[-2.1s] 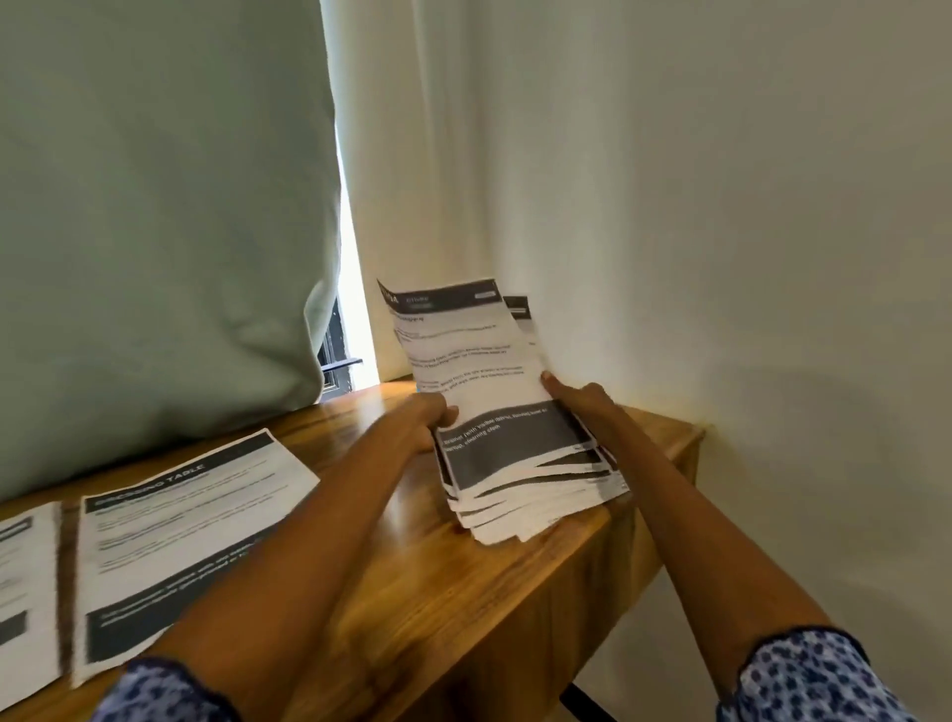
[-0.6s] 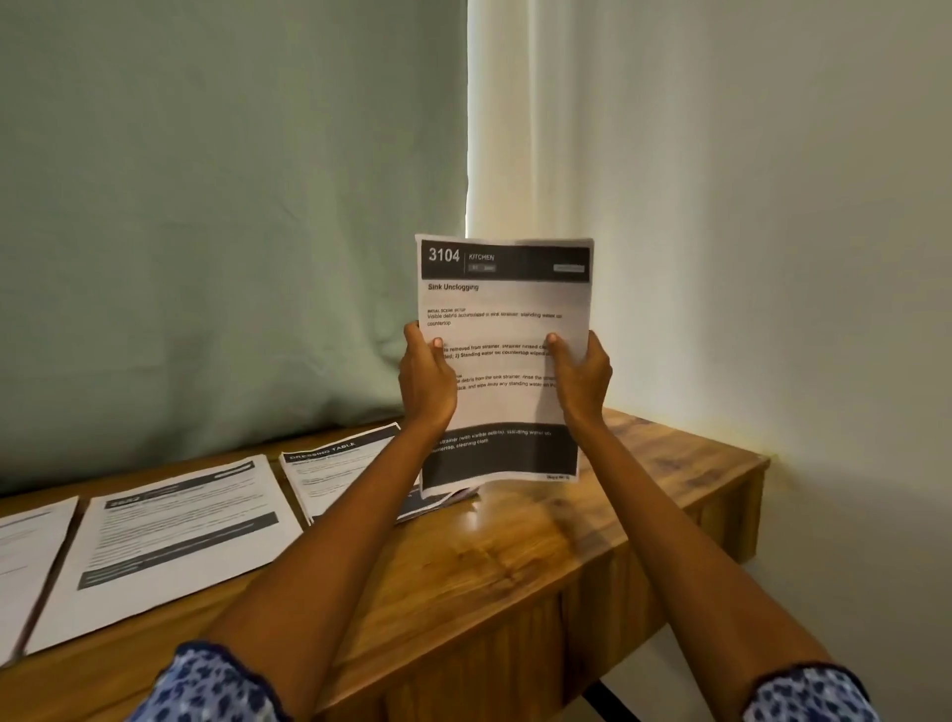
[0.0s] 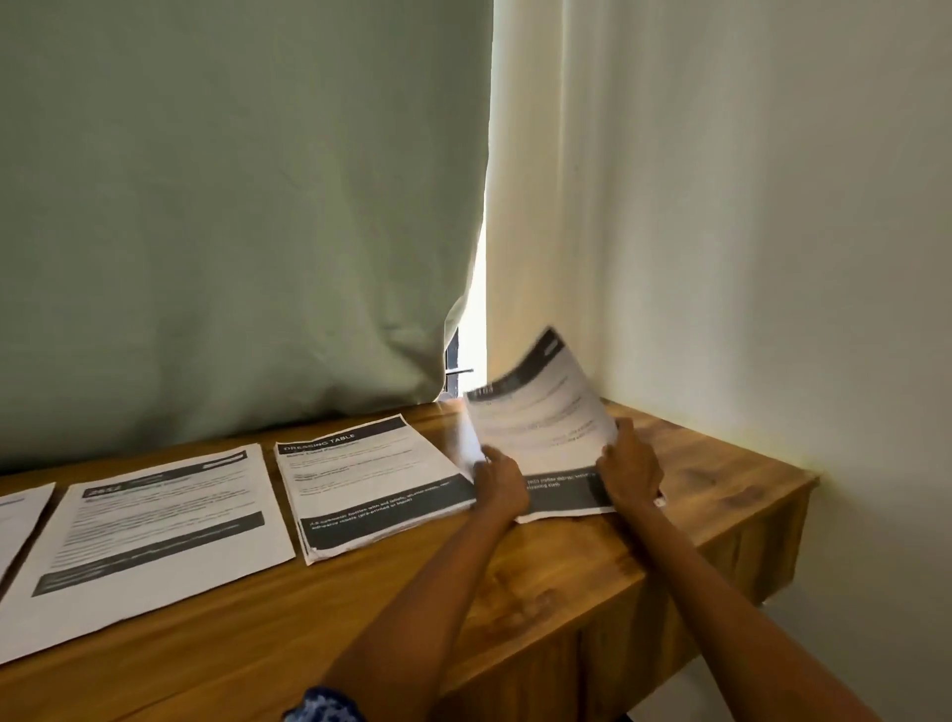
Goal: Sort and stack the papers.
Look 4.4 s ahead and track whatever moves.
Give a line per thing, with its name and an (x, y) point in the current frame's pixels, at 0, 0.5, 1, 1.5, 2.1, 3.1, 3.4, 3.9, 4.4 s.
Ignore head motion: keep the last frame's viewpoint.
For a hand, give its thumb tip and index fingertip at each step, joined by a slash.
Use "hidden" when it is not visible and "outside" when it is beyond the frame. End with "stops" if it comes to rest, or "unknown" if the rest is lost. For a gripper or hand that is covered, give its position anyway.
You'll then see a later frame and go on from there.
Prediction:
paper stack headed 3104 Kitchen: (550, 439) (529, 436) stops
paper stack with narrow dark bands: (149, 540) (149, 540) (149, 540) (149, 540) (149, 540) (149, 540) (149, 540) (187, 531) (201, 508)
paper stack with 3800 Kitchen sheet: (18, 524) (18, 524) (18, 524) (18, 524) outside outside outside outside outside
white text sheet with thin gray header: (18, 524) (18, 524) (18, 524) (18, 524) outside outside outside outside outside
left hand: (527, 479)/(495, 448) (524, 461)/(489, 445) (385, 439)/(372, 446) outside outside outside outside outside outside
right hand: (600, 442)/(613, 431) (568, 430)/(580, 413) (504, 408)/(509, 388) (86, 485)/(101, 452) outside (127, 427)/(129, 424) (153, 425)/(158, 436) (123, 620)/(126, 552) (90, 607)/(114, 556)

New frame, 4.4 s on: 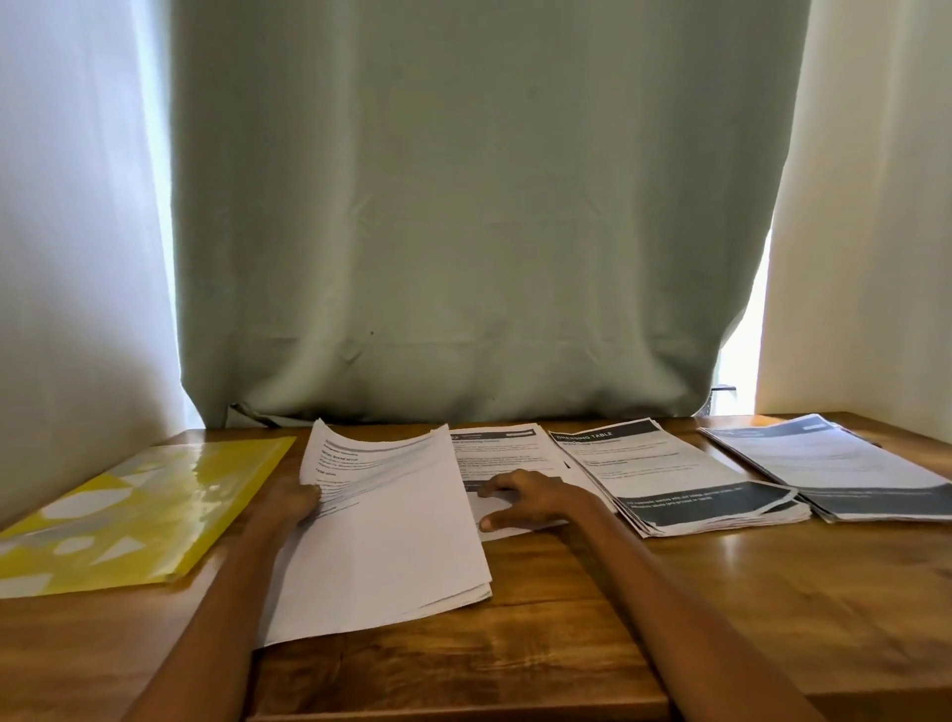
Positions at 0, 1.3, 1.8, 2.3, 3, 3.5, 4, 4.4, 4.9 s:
paper stack with 3800 Kitchen sheet: (379, 529) (478, 485) (471, 506) (453, 525) (376, 513) (354, 511) (332, 553) (382, 514) (405, 520)
white text sheet with thin gray header: (379, 529) (480, 488) (503, 494) (508, 494) (582, 533) (597, 563) (597, 563) (597, 563) (589, 560)
left hand: (315, 489)/(307, 483) (411, 441)/(421, 439) (399, 470)/(414, 468) (390, 472)/(401, 467) (272, 500)/(279, 493) (246, 498)/(258, 496) (237, 524)/(242, 521) (273, 515)/(238, 490) (327, 489)/(333, 478)
right hand: (474, 524)/(476, 493) (536, 423)/(545, 421) (549, 451)/(551, 447) (559, 449)/(553, 444) (600, 480)/(609, 469) (502, 446)/(513, 438) (403, 494)/(420, 488) (454, 472)/(456, 471) (595, 472)/(618, 460)

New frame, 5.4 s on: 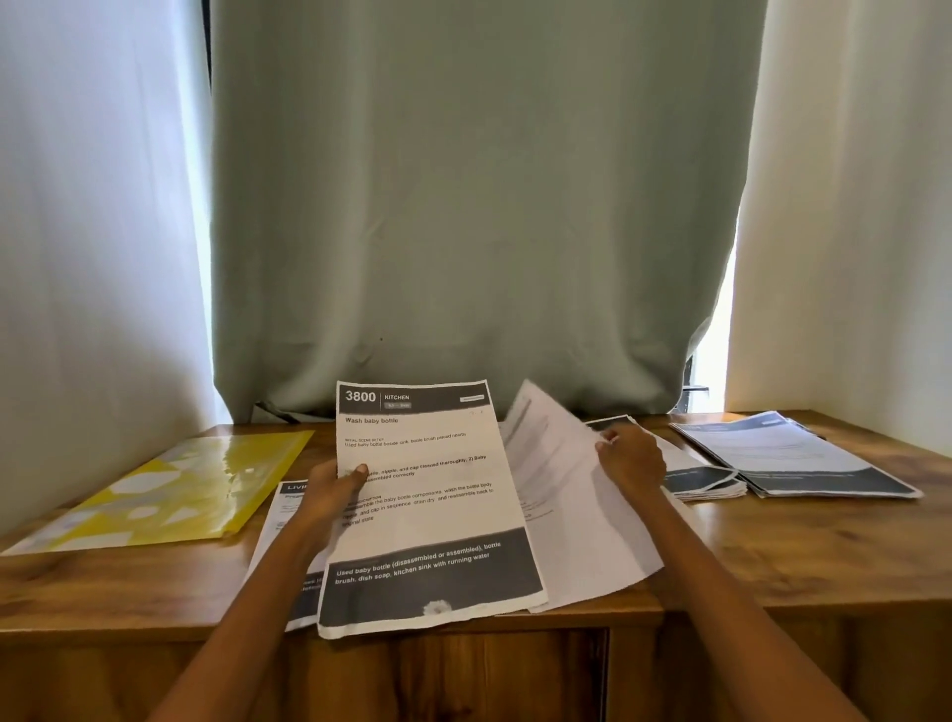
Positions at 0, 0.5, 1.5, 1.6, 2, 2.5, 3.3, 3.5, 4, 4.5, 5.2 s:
paper stack with 3800 Kitchen sheet: (424, 503) (432, 460) (266, 543) (264, 542) (254, 528) (259, 527) (269, 543) stops
white text sheet with thin gray header: (568, 499) (497, 393) hidden hidden hidden hidden hidden hidden hidden hidden hidden
Family Photo Wall sheet: (290, 548) (290, 548) (388, 523) (392, 515) (386, 479) (386, 472) (336, 597) (337, 601) (340, 600) (340, 602) (303, 662)
storage sheet with dark bands: hidden hidden hidden hidden hidden hidden (408, 520) (406, 523) (400, 496) (402, 494) hidden
left hand: (364, 470)/(368, 463) (363, 441)/(365, 444) (204, 522)/(201, 529) (203, 517)/(204, 520) (194, 511)/(197, 505) (197, 513)/(199, 505) (200, 529)/(201, 527) (203, 530)/(206, 525) (197, 525)/(200, 517) (198, 526)/(200, 518) (202, 527)/(202, 530)
right hand: (607, 436)/(606, 439) (523, 406)/(518, 411) (421, 498)/(438, 488) (425, 492)/(441, 488) (445, 457)/(439, 461) (443, 453)/(437, 460) (406, 492)/(434, 486) (407, 507)/(432, 491) (427, 493)/(431, 492) (427, 490)/(431, 489) (403, 504)/(427, 494)

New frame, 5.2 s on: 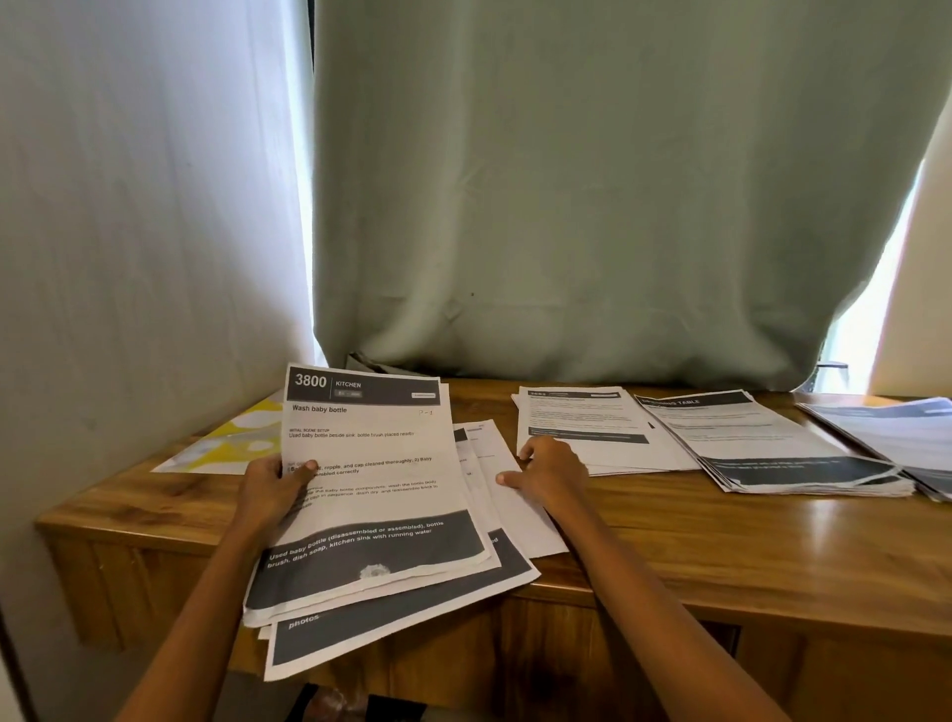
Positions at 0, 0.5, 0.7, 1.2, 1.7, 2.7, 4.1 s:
paper stack with 3800 Kitchen sheet: (369, 487) (369, 488) (370, 487) (369, 487) (370, 481) (381, 425) (336, 477)
Family Photo Wall sheet: (402, 603) (404, 604) (405, 602) (407, 601) (410, 593) (405, 570) (413, 573)
white sheet with sparse print: (503, 491) (505, 463) (506, 451) (504, 449) (514, 436) (489, 368) hidden
left hand: (311, 465)/(311, 468) (310, 465)/(311, 470) (310, 463)/(313, 463) (308, 463)/(309, 473) (306, 460)/(308, 459) (304, 423)/(311, 411) (268, 464)/(270, 460)
right hand: (500, 464)/(523, 456) (527, 455)/(533, 455) (532, 451)/(534, 446) (531, 448)/(535, 441) (572, 409)/(569, 413) (520, 370)/(512, 380) (442, 457)/(462, 448)

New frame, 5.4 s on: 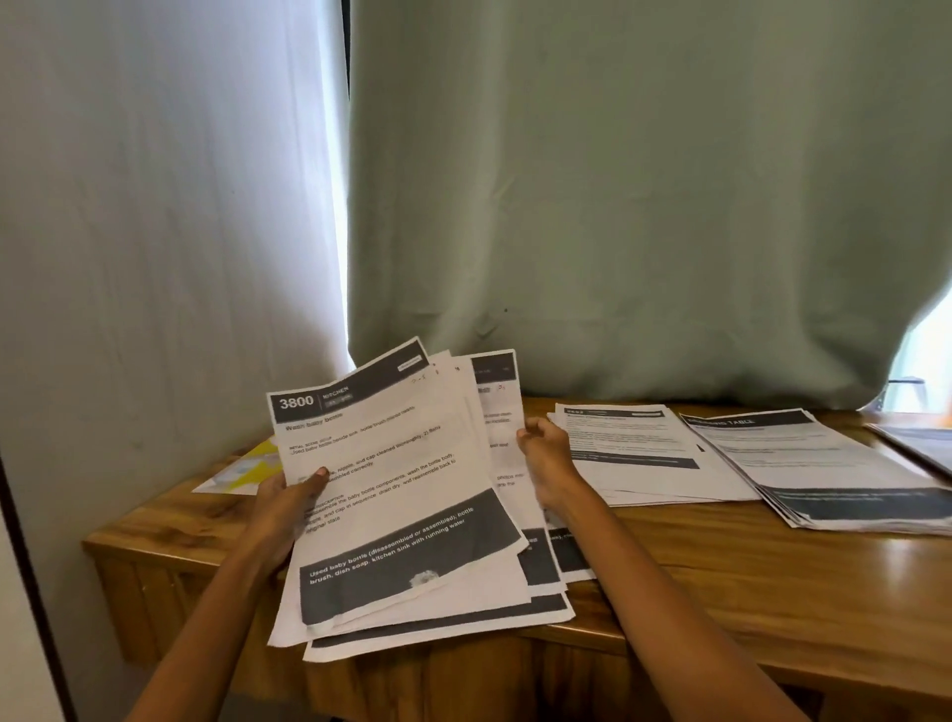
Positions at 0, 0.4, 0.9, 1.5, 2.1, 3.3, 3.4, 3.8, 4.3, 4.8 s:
paper stack with 3800 Kitchen sheet: (390, 484) (362, 490) (371, 493) (376, 494) (370, 494) (358, 469) (361, 468) (371, 493) (369, 484) (364, 477)
Dressing Table sheet with red icons: (565, 543) (565, 543) (565, 543) (527, 504) (519, 448) (454, 405) (432, 418) hidden hidden hidden
Dressing Table storage sheet: (506, 469) (469, 570) (469, 570) (469, 570) (469, 570) (469, 570) (469, 570) (475, 556) (492, 457) (492, 451)
left hand: (325, 476)/(327, 467) (302, 480)/(301, 470) (310, 479)/(310, 470) (313, 479)/(316, 468) (309, 476)/(311, 471) (299, 468)/(298, 459) (301, 468)/(301, 459) (305, 479)/(305, 470) stops
right hand: (517, 427)/(510, 425) (549, 437)/(543, 427) (537, 452)/(536, 439) (532, 474)/(553, 460) (557, 428)/(560, 432) (529, 404)/(525, 402) (505, 416)/(499, 413) (487, 465)/(504, 452) (530, 429)/(530, 427) (524, 428)/(525, 426)

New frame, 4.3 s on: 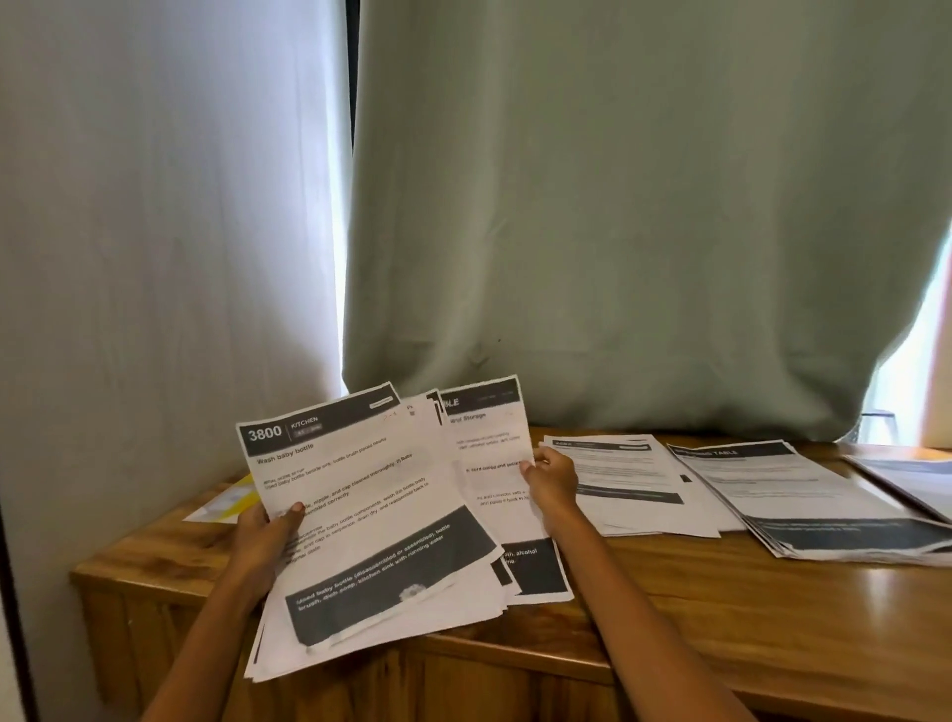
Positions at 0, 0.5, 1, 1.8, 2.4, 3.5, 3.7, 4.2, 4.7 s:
paper stack with 3800 Kitchen sheet: (364, 514) (360, 506) (455, 511) (526, 420) (531, 452) (591, 478) (590, 472) (590, 471) (600, 519)
left hand: (300, 506)/(300, 495) (300, 508)/(301, 497) (375, 486)/(376, 475) (439, 348)/(429, 344) (493, 414)/(486, 428) (504, 464)/(488, 449) (510, 493)/(497, 481) (495, 499)/(490, 489) (502, 425)/(498, 413)
right hand: (524, 458)/(523, 457) (518, 458)/(520, 456) (521, 427)/(513, 434) (604, 367)/(614, 352) (590, 413)/(595, 399) (697, 454)/(715, 439) (691, 478)/(713, 466) (702, 463)/(736, 436) (642, 462)/(635, 449)

